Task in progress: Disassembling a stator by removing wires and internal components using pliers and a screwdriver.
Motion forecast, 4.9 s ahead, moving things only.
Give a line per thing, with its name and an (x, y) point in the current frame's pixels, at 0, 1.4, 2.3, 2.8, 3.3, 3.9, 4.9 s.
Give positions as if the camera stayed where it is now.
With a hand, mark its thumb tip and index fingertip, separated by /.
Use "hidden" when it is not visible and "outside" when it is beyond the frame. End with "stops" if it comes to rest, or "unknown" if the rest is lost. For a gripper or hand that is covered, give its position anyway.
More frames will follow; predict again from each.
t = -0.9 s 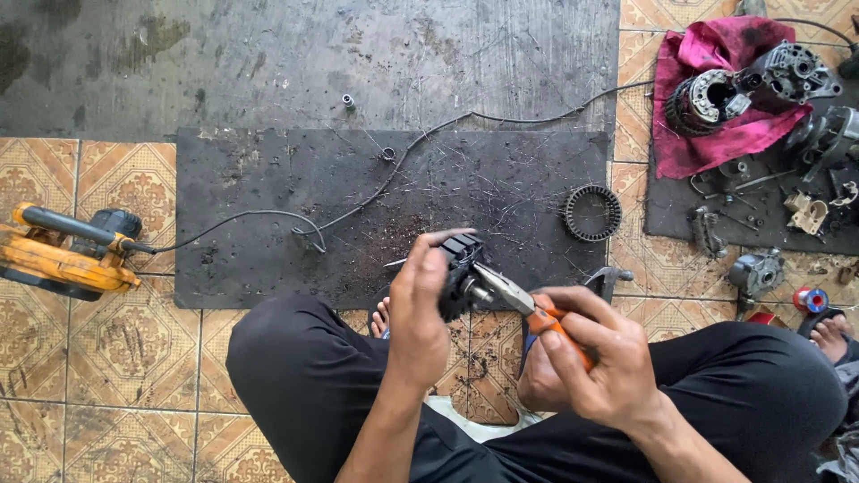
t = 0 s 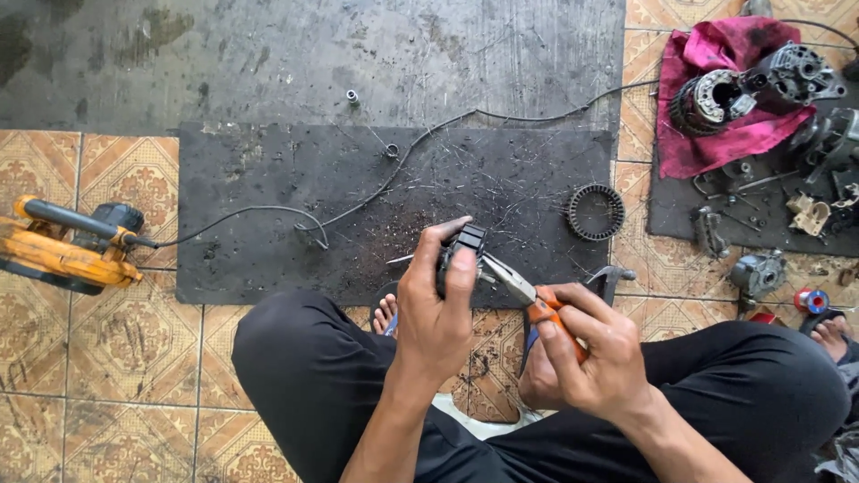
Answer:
black finned rotor with metal shaft: (459, 263) (465, 260) (460, 276) (453, 271) (448, 282) (462, 269) (490, 261)
orange-handled needle-nose pliers: (536, 301) (542, 300) (554, 331) (553, 306) (548, 300) (545, 302) (557, 307)
left hand: (462, 253)/(474, 225) (459, 252)/(475, 226) (435, 240)/(482, 249) (423, 239)/(460, 236) (422, 251)/(469, 243) (446, 247)/(473, 236) (485, 263)/(496, 234)
right hand: (546, 323)/(540, 324) (559, 334)/(547, 321) (579, 358)/(556, 355) (582, 328)/(549, 330) (576, 319)/(537, 315) (564, 327)/(542, 307) (588, 332)/(568, 331)

